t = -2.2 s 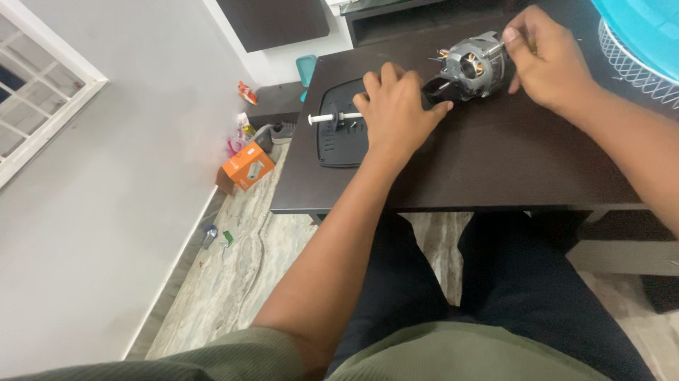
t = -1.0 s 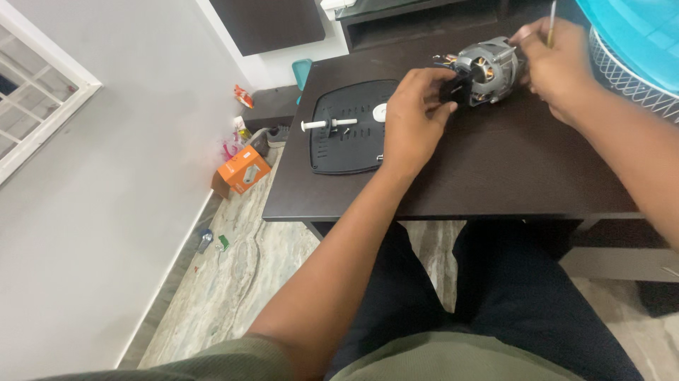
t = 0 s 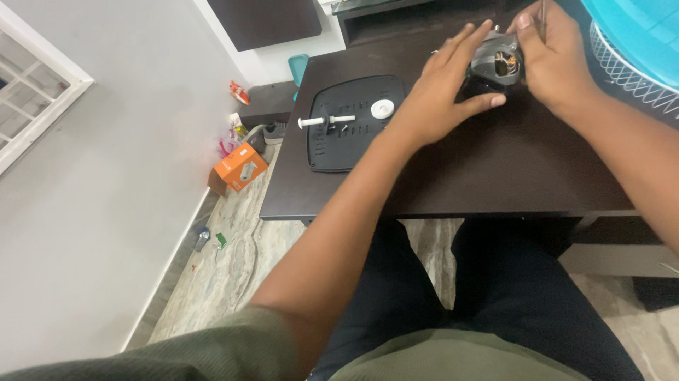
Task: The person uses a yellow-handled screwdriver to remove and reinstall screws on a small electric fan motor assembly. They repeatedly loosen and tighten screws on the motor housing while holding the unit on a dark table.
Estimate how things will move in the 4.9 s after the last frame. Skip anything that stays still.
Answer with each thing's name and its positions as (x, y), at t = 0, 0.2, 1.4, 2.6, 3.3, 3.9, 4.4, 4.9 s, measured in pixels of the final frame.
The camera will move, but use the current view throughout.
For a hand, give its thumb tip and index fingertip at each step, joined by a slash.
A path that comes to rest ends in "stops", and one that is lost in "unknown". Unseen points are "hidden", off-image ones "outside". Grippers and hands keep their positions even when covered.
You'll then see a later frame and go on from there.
small metal fan motor: (494, 64) (498, 65) (501, 43) (485, 64) (473, 63) (487, 61) (476, 58) (461, 52)
yellow-handled screwdriver: (543, 21) (542, 25) hidden hidden (494, 9) (535, 22) (576, 35) (568, 47)
left hand: (504, 103)/(488, 21) (498, 122)/(495, 38) (507, 33)/(472, 15) (470, 73)/(448, 74) (507, 106)/(466, 83) (511, 105)/(476, 22) (514, 77)/(474, 31) (491, 53)/(452, 21)
right hand: (522, 16)/(516, 37) (521, 19)/(515, 35) (537, 11)/(537, 21) (497, 1)/(493, 9) (476, 16)/(490, 24) (502, 8)/(506, 13) (522, 43)/(526, 42) (542, 36)/(516, 44)

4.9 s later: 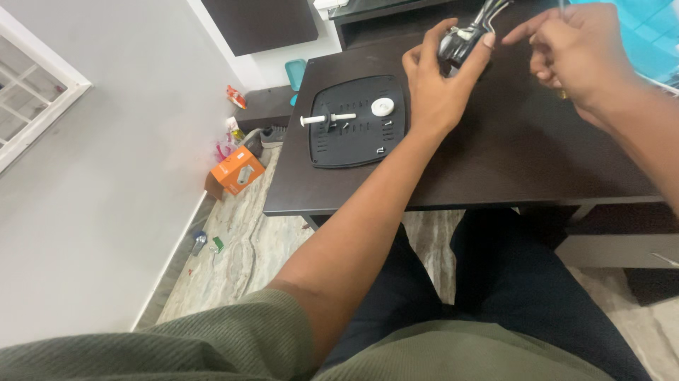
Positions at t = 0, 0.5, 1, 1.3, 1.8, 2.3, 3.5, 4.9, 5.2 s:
small metal fan motor: (460, 49) (455, 51) (460, 47) (464, 51) (456, 49) (465, 53) (467, 58) (471, 64) (476, 68)
black plastic gearbox housing: hidden hidden hidden (470, 24) (472, 15) (482, 23) (482, 28) (494, 35) (500, 44)
left hand: (489, 48)/(451, 20) (473, 37)/(440, 17) (491, 55)/(453, 18) (497, 89)/(462, 13) (492, 75)/(440, 28) (503, 72)/(447, 6) (505, 78)/(451, 14) (500, 82)/(469, 23) (502, 90)/(482, 28)
right hand: (537, 32)/(513, 41) (473, 85)/(483, 39) (483, 67)/(484, 33) (481, 48)/(487, 15) (487, 29)/(501, 3) (505, 49)/(511, 15) (501, 54)/(504, 24) (508, 68)/(506, 29) (542, 32)/(535, 11)

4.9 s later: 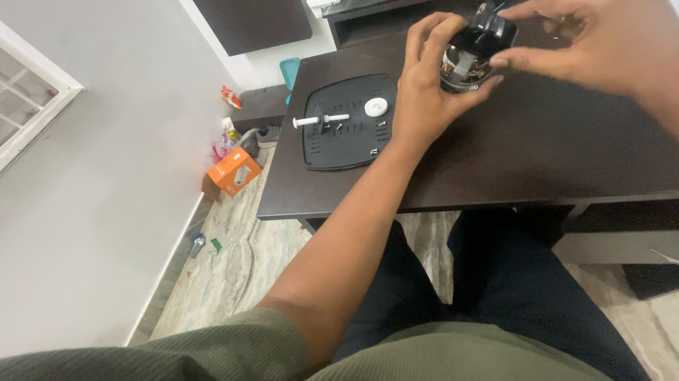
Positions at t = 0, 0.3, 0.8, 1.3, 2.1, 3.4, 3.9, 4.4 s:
small metal fan motor: (467, 64) (472, 67) (478, 75) (482, 78) (485, 83) stops
black plastic gearbox housing: (490, 33) (496, 42) (515, 59) (519, 71) (523, 80) stops
left hand: (497, 81)/(464, 21) (498, 88)/(478, 26) (499, 103)/(503, 38) (499, 107)/(510, 47) (500, 113)/(521, 55) (496, 117)/(528, 60) (498, 117)/(530, 57) (498, 117)/(522, 56)
right hand: (505, 66)/(502, 26) (539, 28)/(531, 7) (511, 15)/(509, 17) (518, 29)/(516, 11) (525, 54)/(527, 46) (525, 59)/(527, 52) (529, 52)/(537, 48) (530, 59)/(540, 48)

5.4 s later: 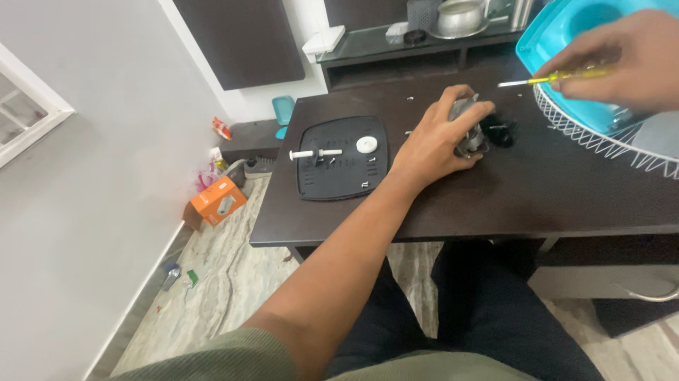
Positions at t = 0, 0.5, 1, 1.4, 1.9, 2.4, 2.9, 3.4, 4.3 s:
yellow-handled screwdriver: (560, 76) (556, 94) stops
right hand: (555, 89)/(544, 73) (550, 105)/(541, 96) (546, 101)/(540, 96) (546, 105)/(539, 98) (542, 103)/(535, 98) (533, 111)/(547, 96) (542, 107)/(559, 94) (553, 105)/(572, 93) (545, 121)/(555, 84)

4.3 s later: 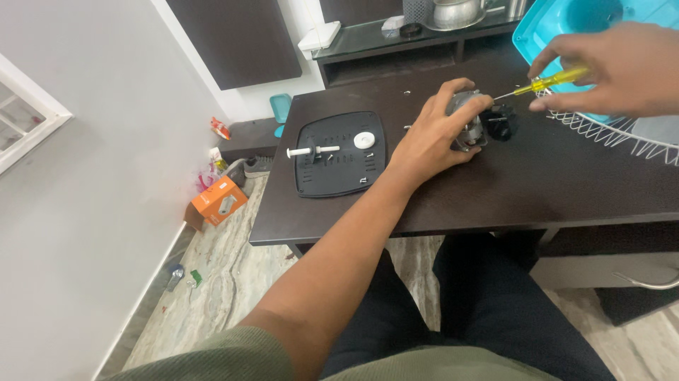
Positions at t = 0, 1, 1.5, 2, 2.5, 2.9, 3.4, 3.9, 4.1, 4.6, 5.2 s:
yellow-handled screwdriver: (546, 83) (545, 95) (545, 95) (548, 94) (548, 95) (545, 98) (546, 98) (546, 97) (547, 97) (544, 99) (549, 103)
left hand: (477, 152)/(493, 103) (476, 153)/(482, 94) (474, 155)/(483, 92) (474, 154)/(485, 89) (474, 155)/(486, 90) (473, 154)/(484, 91) (474, 156)/(485, 93) stops
right hand: (540, 112)/(550, 75) (534, 116)/(552, 96) (541, 119)/(557, 93) (539, 110)/(549, 90) (537, 112)/(540, 93) (544, 117)/(547, 94) (542, 114)/(543, 93) (536, 114)/(539, 95) (539, 113)/(558, 102) (542, 111)/(556, 102) (548, 121)/(545, 96)

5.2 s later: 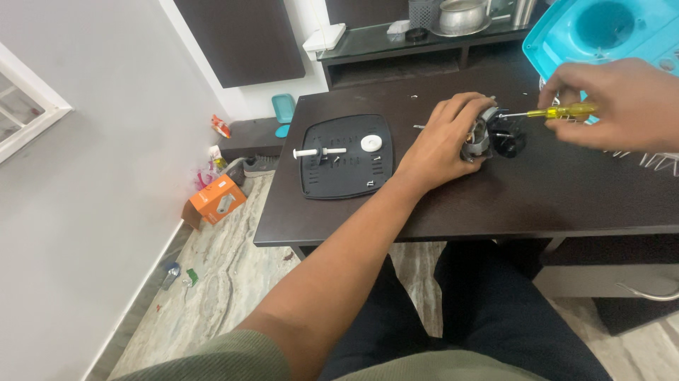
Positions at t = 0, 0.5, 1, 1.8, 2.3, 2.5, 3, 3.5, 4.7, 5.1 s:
right hand: (552, 130)/(549, 105) (543, 123)/(536, 104) (542, 121)/(539, 103) (562, 135)/(563, 104) (547, 120)/(559, 117) (545, 126)/(533, 105) (565, 123)/(552, 104) (561, 129)/(562, 104) (545, 127)/(563, 116) (562, 124)/(561, 103)

